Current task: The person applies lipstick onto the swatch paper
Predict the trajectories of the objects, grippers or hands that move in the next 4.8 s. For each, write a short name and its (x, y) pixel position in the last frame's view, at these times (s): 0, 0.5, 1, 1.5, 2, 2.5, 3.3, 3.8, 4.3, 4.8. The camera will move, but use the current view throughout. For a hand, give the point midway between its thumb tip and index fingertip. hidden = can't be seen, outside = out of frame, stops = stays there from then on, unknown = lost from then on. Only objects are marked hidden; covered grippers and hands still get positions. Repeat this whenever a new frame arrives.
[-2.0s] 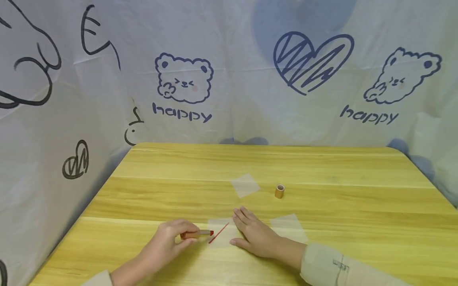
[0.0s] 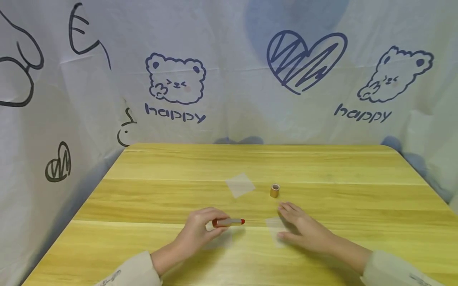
red lipstick in gold tube: (228, 222) (241, 221) (251, 218) (264, 218) (271, 217) (274, 217) (277, 217) stops
left hand: (226, 221) (239, 219) (251, 216) (262, 215) (269, 214) (272, 213) (275, 214) (277, 217) stops

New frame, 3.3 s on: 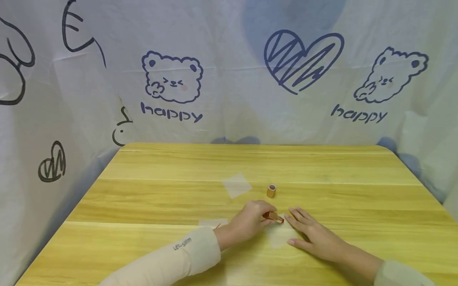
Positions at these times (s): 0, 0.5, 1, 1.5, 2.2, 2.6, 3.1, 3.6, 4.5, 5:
red lipstick in gold tube: (273, 217) (275, 218) (275, 219) (275, 220) (274, 221) (274, 222) (273, 224) (273, 225) (272, 227) (271, 229)
left hand: (272, 213) (273, 217) (272, 218) (272, 218) (271, 221) (270, 222) (270, 222) (269, 224) (269, 226) (268, 227)

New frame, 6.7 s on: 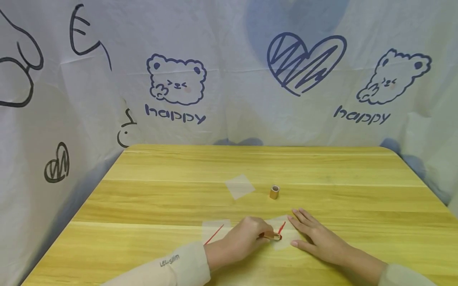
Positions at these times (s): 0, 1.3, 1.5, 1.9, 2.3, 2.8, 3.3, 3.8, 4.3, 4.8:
red lipstick in gold tube: (270, 235) (269, 240) (268, 240) (266, 236) (260, 221) (243, 202) (230, 191) (227, 185) (226, 181) (226, 177)
left hand: (268, 235) (267, 239) (267, 239) (265, 235) (258, 218) (242, 199) (231, 190) (229, 183) (228, 179) (227, 174)

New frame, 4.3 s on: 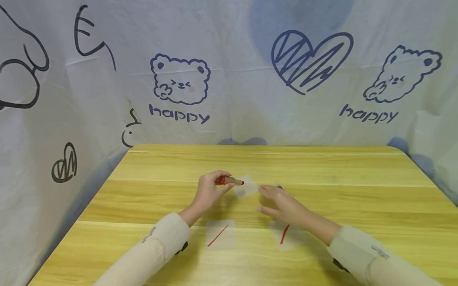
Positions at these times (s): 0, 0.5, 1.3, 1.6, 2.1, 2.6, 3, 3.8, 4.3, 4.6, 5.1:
red lipstick in gold tube: (230, 180) (230, 177) (233, 176) (234, 176) (234, 176) (235, 175) (236, 173) (238, 173) stops
left hand: (232, 179) (231, 174) (235, 173) (236, 174) (236, 173) (237, 172) (237, 170) (240, 169) stops
right hand: (255, 195) (249, 188) (246, 186) stops

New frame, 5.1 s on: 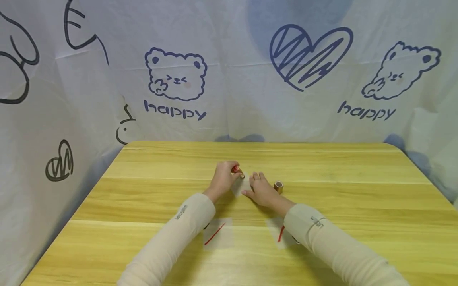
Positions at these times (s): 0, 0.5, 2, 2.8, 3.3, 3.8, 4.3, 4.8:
red lipstick in gold tube: (238, 172) (238, 173) (237, 176) (235, 177) (234, 178) stops
left hand: (239, 169) (239, 170) (238, 174) (237, 175) (236, 176) (235, 178) stops

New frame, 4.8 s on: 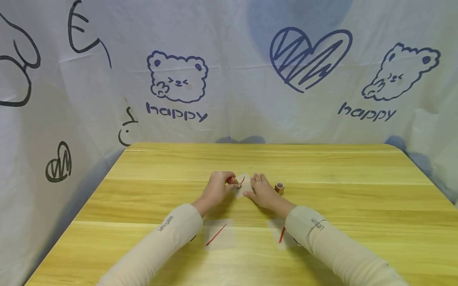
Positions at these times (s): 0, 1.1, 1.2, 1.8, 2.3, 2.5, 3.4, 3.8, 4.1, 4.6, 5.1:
red lipstick in gold tube: (233, 182) (233, 185) (232, 185) (232, 187) (232, 188) (232, 188) (225, 175) (225, 176) (228, 177) (238, 185) (244, 188)
left hand: (235, 181) (235, 183) (234, 184) (234, 186) (234, 187) (234, 186) (227, 173) (225, 173) (225, 176) (233, 185) (239, 190)

